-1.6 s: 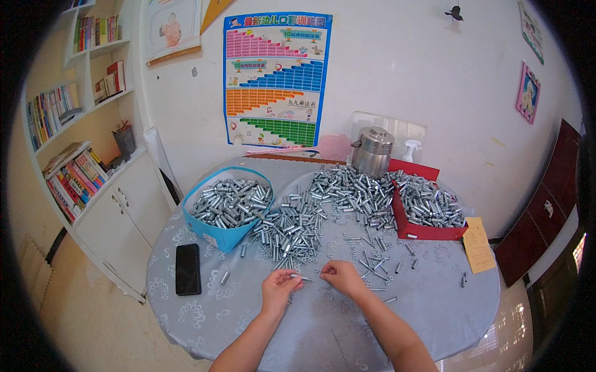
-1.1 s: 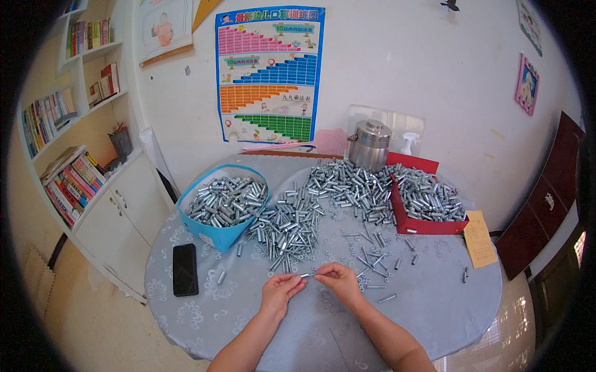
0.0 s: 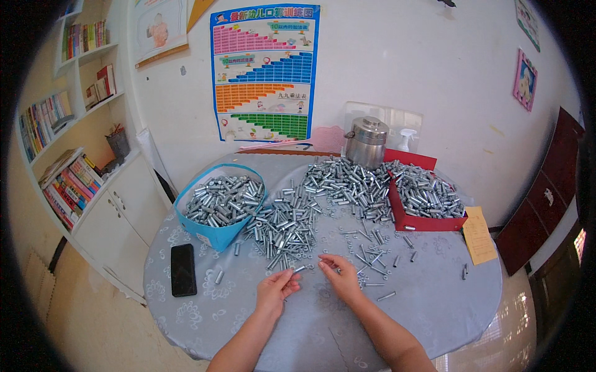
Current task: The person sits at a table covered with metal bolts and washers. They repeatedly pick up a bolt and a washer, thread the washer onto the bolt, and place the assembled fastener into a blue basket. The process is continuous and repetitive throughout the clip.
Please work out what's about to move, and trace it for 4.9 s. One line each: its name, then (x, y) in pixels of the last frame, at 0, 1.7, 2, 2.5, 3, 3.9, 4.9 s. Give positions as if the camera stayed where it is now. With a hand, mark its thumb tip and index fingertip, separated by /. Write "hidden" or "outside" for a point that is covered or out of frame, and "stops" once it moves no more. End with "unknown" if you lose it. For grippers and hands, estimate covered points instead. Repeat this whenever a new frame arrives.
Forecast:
silver expansion bolt sleeve: (219, 277) (219, 277) (219, 277) (219, 277) (226, 275) (238, 271) (300, 276)
thin silver threaded bolt: hidden hidden hidden hidden hidden (349, 265) (316, 271)
small silver hex nut: (334, 269) (311, 271) (310, 270) (307, 269) hidden hidden hidden
left hand: (290, 273)/(293, 273) (291, 274)/(293, 275) (290, 274)/(292, 275) (286, 272)/(289, 274) (225, 212)/(225, 207) (239, 275)/(237, 269) (294, 279)/(292, 271)
right hand: (321, 267)/(320, 259) (324, 264)/(315, 271) (322, 266)/(316, 277) (319, 269)/(310, 277) (321, 265)/(313, 272) (354, 270)/(350, 266) (324, 267)/(321, 257)

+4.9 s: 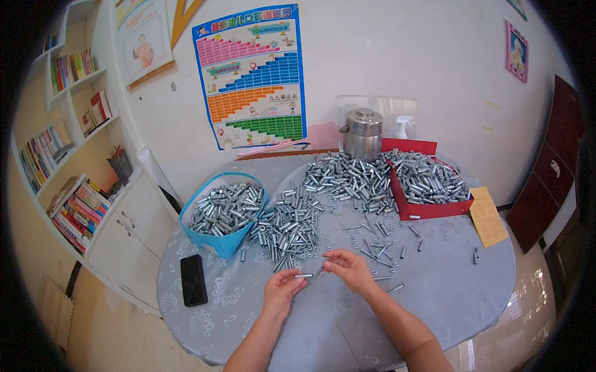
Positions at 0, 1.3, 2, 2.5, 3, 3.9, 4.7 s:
thin silver threaded bolt: (320, 270) (304, 281) (308, 277) (309, 276) (306, 267) (315, 273) (310, 271)
right hand: (327, 265)/(325, 256) (331, 267)/(331, 260) (318, 278)/(318, 274) (318, 275)/(317, 272) (326, 272)/(326, 267) (327, 268)/(326, 263) (336, 259)/(336, 253)

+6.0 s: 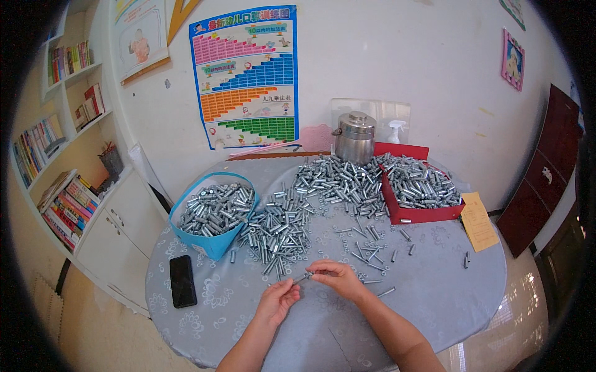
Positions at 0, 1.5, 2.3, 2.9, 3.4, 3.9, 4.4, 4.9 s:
silver expansion bolt sleeve: hidden hidden (273, 290) (278, 285) (300, 278) (302, 281) (307, 284) (302, 284)
thin silver threaded bolt: hidden hidden hidden hidden (355, 247) (314, 273) (308, 279) (304, 291)
left hand: (287, 281)/(292, 282) (284, 277)/(286, 280) (224, 216)/(220, 212) (275, 288)/(277, 283) (297, 280)/(298, 271) (300, 286)/(297, 278) (309, 292)/(300, 275) (305, 289)/(296, 273)
right hand: (314, 278)/(310, 269) (316, 270)/(308, 276) (333, 253)/(326, 261) (369, 238)/(367, 237) (352, 257)/(355, 253) (319, 268)/(319, 256) (313, 274)/(313, 268) (349, 259)/(349, 254)

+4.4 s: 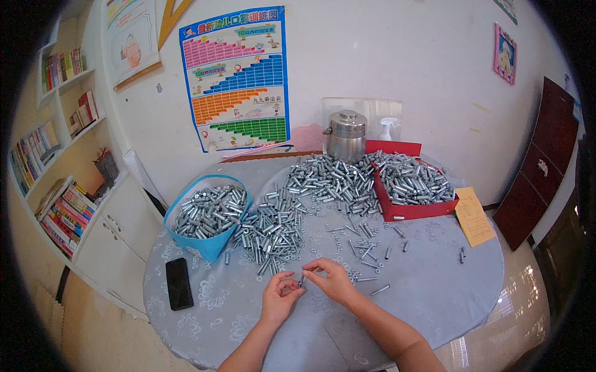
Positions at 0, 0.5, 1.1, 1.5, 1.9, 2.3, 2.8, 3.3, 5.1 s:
silver expansion bolt sleeve: (300, 284) (295, 284) (294, 283) (292, 280) (292, 279) (300, 278) (297, 276) (300, 278) (246, 256)
thin silver threaded bolt: (302, 278) (299, 290) (299, 289) (298, 280) (298, 277) (304, 275) (302, 273) (305, 275) (249, 252)
small silver hex nut: hidden hidden hidden hidden hidden hidden (330, 269) (312, 272) hidden
left hand: (303, 291)/(293, 274) (299, 288)/(289, 273) (298, 287)/(293, 275) (283, 280)/(284, 277) (282, 280)/(285, 280) (290, 283)/(293, 283) (287, 282)/(289, 282) (289, 282)/(292, 283) (239, 259)/(240, 261)
right hand: (306, 274)/(306, 267) (342, 258)/(343, 253) (340, 261)/(343, 256) (310, 277)/(308, 273) (306, 276)/(306, 272) (308, 275)/(306, 270) (333, 271)/(333, 264) (317, 275)/(313, 267) (324, 260)/(319, 264)

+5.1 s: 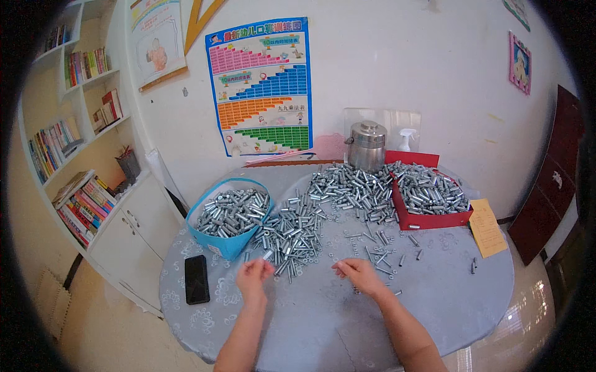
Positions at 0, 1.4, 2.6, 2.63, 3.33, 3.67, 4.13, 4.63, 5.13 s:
silver expansion bolt sleeve: (413, 240) (412, 236) (339, 267) (338, 268) (323, 287) (315, 284) stops
thin silver threaded bolt: hidden (279, 265) (323, 280) (324, 280) (321, 289) (320, 285) stops
left hand: (258, 259)/(259, 261) (278, 269)/(274, 271) (317, 286)/(318, 286) (316, 285)/(318, 286) (315, 285)/(321, 282) (309, 283)/(317, 283) stops
right hand: (340, 264)/(335, 268) (412, 237)/(412, 234) (343, 272)/(339, 260) (341, 274)/(337, 261) (318, 292)/(314, 277) (363, 270)/(368, 266) (358, 274)/(361, 270) (341, 278)/(341, 275) (326, 281)/(326, 276)

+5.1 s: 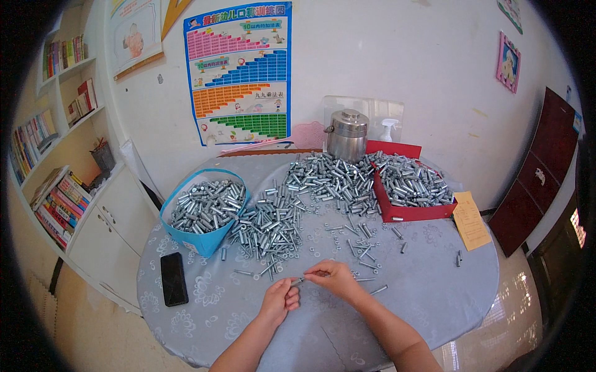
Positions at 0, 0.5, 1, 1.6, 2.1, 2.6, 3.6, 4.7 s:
small silver washer: hidden hidden (333, 263) (322, 270) (316, 272) (310, 275) hidden (302, 270)
small silver hex nut: hidden hidden hidden hidden hidden (336, 285) (313, 274) (304, 270)
right hand: (309, 277)/(308, 272) (320, 262)/(318, 260) (335, 265)/(338, 261) (323, 266)/(323, 264) (321, 269)/(319, 269) (338, 289)/(344, 280) (318, 273)/(320, 274) (317, 267)/(309, 273)

